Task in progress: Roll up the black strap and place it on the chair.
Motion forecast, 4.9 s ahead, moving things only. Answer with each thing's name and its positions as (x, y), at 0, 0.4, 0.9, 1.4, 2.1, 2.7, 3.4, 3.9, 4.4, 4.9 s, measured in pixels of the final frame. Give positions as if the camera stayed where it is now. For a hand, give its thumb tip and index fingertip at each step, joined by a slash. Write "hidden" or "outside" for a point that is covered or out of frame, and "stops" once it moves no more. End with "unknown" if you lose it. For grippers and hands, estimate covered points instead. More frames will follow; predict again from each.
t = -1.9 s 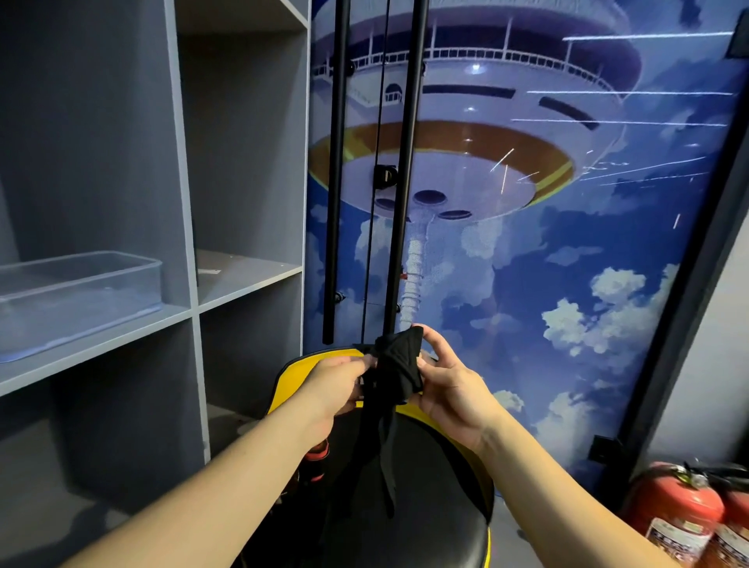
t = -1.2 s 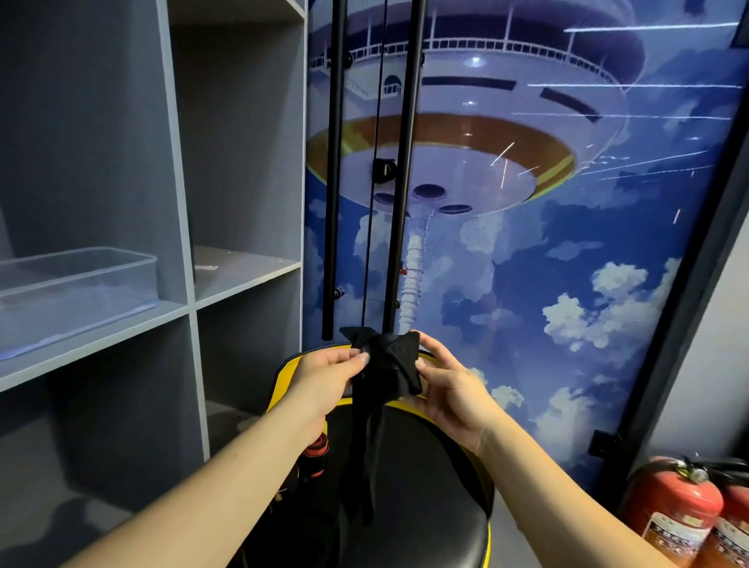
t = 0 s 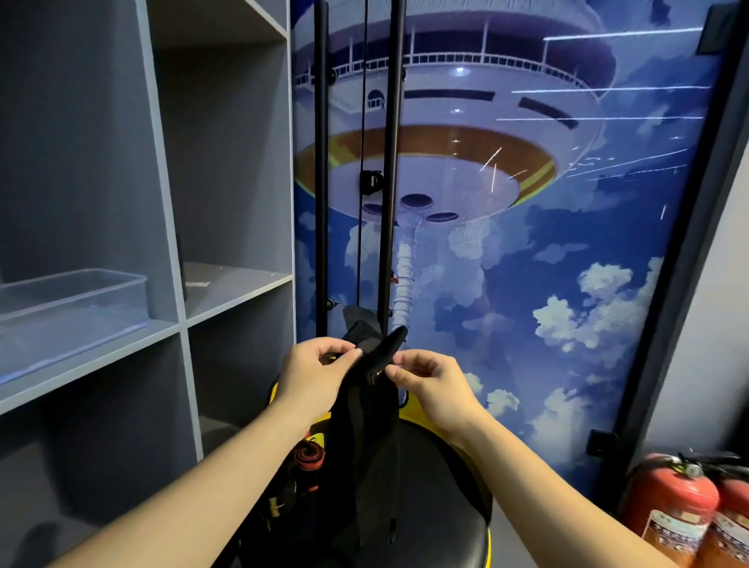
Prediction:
black XUEYING wrist straps bundle: (369, 416) (368, 418) (370, 417) (349, 427) (356, 442) (373, 430) (370, 421) (371, 426) (363, 412) (371, 416)
left hand: (358, 347)/(359, 347) (339, 336)/(338, 335) (337, 326)/(337, 324) (343, 334)/(344, 333) (345, 341)/(349, 339) (318, 342)/(312, 312) (341, 357)/(353, 338) (358, 350)/(358, 337) (358, 335)/(359, 319) (348, 329)/(345, 317)
right hand: (386, 369)/(384, 366) (399, 372)/(393, 379) (408, 392)/(408, 391) (374, 387)/(387, 369) (366, 392)/(360, 389) (403, 367)/(388, 360) (381, 333)/(370, 327) (381, 334)/(389, 322) (370, 331)/(369, 326) (390, 329)/(384, 319)

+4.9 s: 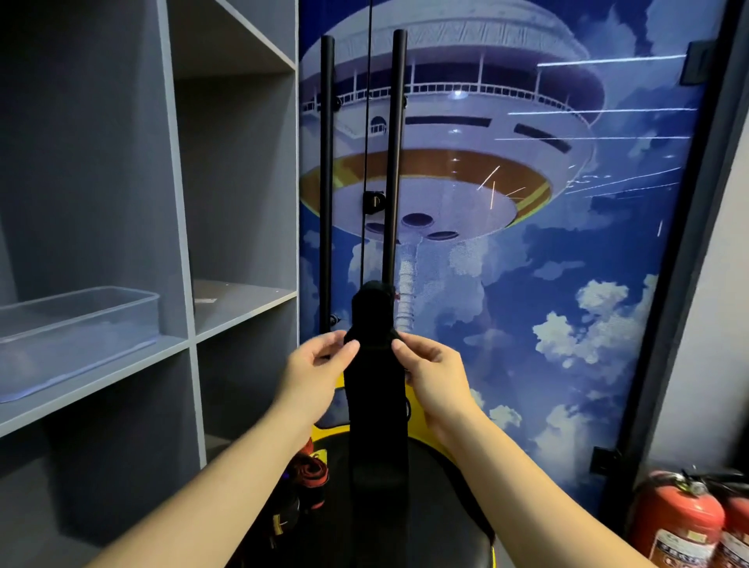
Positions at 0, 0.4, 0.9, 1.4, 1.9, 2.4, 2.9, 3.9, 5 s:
black XUEYING wrist straps bundle: (378, 427) (385, 434) (390, 478) (375, 523) (378, 490) (379, 524) (379, 524) (379, 543) (379, 529)
left hand: (355, 344)/(351, 333) (370, 352)/(378, 352) (372, 385)/(381, 392) (363, 443)/(359, 441) (352, 436)/(358, 436) (355, 448)/(359, 446) outside outside outside
right hand: (394, 345)/(388, 335) (404, 352)/(397, 348) (403, 382)/(397, 381) (383, 442)/(386, 443) (387, 439)/(384, 432) (389, 463)/(388, 450) outside outside outside

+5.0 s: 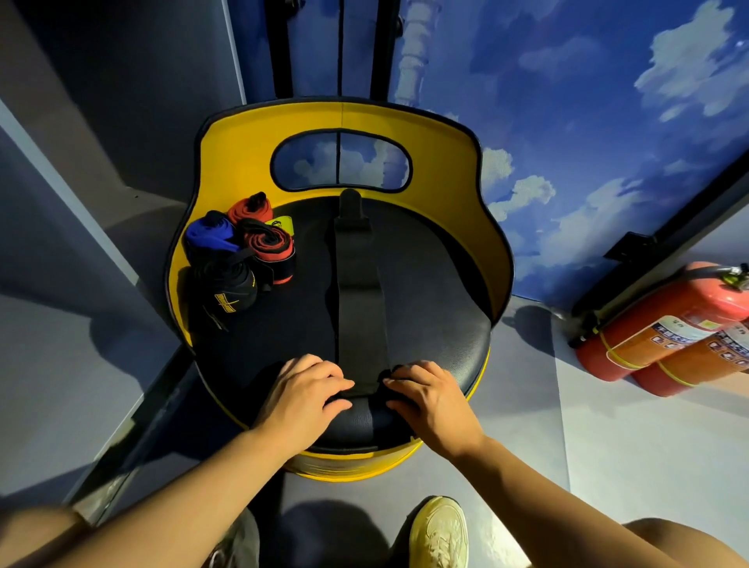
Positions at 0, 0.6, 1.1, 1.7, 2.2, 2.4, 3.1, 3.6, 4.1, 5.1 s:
left hand: (349, 407)/(351, 385) (344, 367)/(344, 368) (347, 388)/(346, 368) (343, 365)/(347, 365) (340, 377)/(343, 360) (340, 376)/(343, 358) (340, 378)/(343, 351) (335, 359)/(334, 348) (339, 367)/(339, 338) (333, 344)/(332, 333)
right hand: (389, 397)/(385, 380) (387, 368)/(391, 364) (385, 379)/(387, 359) (387, 364)/(390, 363) (385, 374)/(386, 360) (387, 371)/(387, 367) (387, 374)/(385, 351) (383, 355)/(384, 349) (381, 365)/(383, 338) (380, 341)/(380, 331)

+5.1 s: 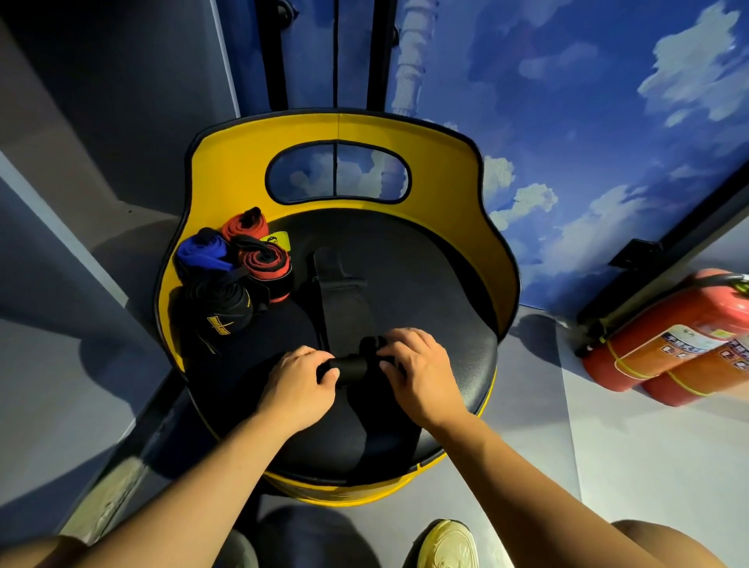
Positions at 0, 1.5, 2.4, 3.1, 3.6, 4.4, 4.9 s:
black XUEYING wrist straps bundle: (349, 333) (345, 338) (345, 331) (346, 347) (348, 342) (349, 346) (343, 344)
left hand: (333, 366)/(331, 354) (328, 378)/(325, 371) (325, 371)/(319, 346) (324, 376)/(328, 383) (330, 369)/(323, 344) (330, 346)/(322, 378) (326, 359)/(319, 342)
right hand: (383, 362)/(382, 352) (377, 384)/(375, 359) (368, 363)/(371, 343) (365, 383)/(369, 362) (369, 355)/(369, 354) (365, 354)/(372, 348) (361, 362)/(371, 346)

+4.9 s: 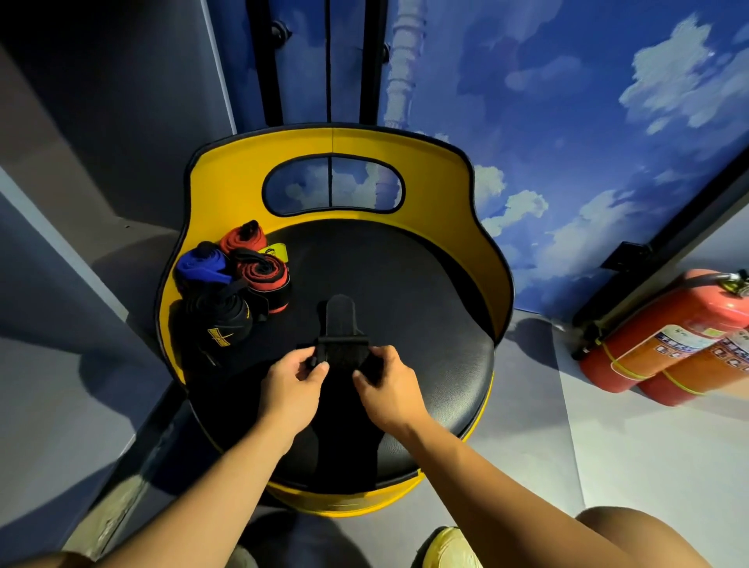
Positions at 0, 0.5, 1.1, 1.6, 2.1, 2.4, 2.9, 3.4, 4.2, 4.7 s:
black XUEYING wrist straps bundle: (342, 353) (344, 365) (345, 327) (341, 296) (357, 300) (361, 308) (364, 317) (362, 321) (309, 266) (329, 265)
left hand: (325, 367)/(318, 351) (327, 357)/(322, 377) (326, 336)/(321, 318) (325, 321)/(314, 279) (339, 329)/(328, 294) (338, 333)/(332, 298) (338, 339)/(342, 310) (336, 347)/(338, 324) (285, 283)/(275, 260) (304, 280)/(314, 275)
right hand: (360, 369)/(370, 353) (362, 362)/(371, 363) (361, 341)/(369, 322) (371, 330)/(376, 280) (364, 261)/(376, 227) (370, 257)/(379, 228) (381, 251)/(382, 244) (391, 233)/(396, 229) (344, 289)/(362, 281) (349, 285)/(361, 294)

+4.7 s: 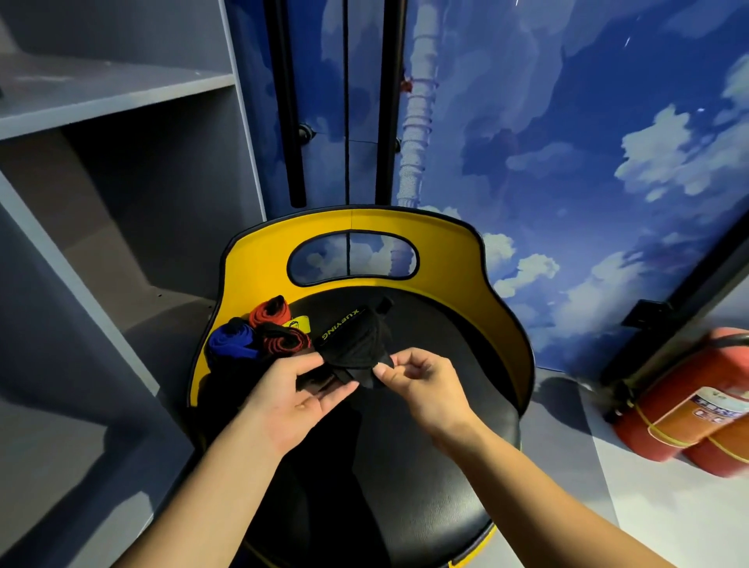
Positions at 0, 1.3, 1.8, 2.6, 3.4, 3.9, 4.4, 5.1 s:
black XUEYING wrist straps bundle: (352, 345) (386, 344) (381, 380) (348, 369) (351, 361) (374, 350) (373, 360) (373, 349)
left hand: (329, 361)/(339, 355) (362, 356)/(361, 335) (362, 384)/(358, 357) (334, 363)/(329, 345) (334, 365)/(336, 361) (361, 354)/(359, 339) (365, 363)/(357, 336) (363, 359)/(348, 348)
right hand: (372, 365)/(384, 373) (382, 354)/(373, 347) (396, 335)/(397, 316) (368, 365)/(366, 358) (364, 377)/(364, 370) (383, 363)/(391, 330) (378, 369)/(381, 332) (377, 358)/(393, 344)

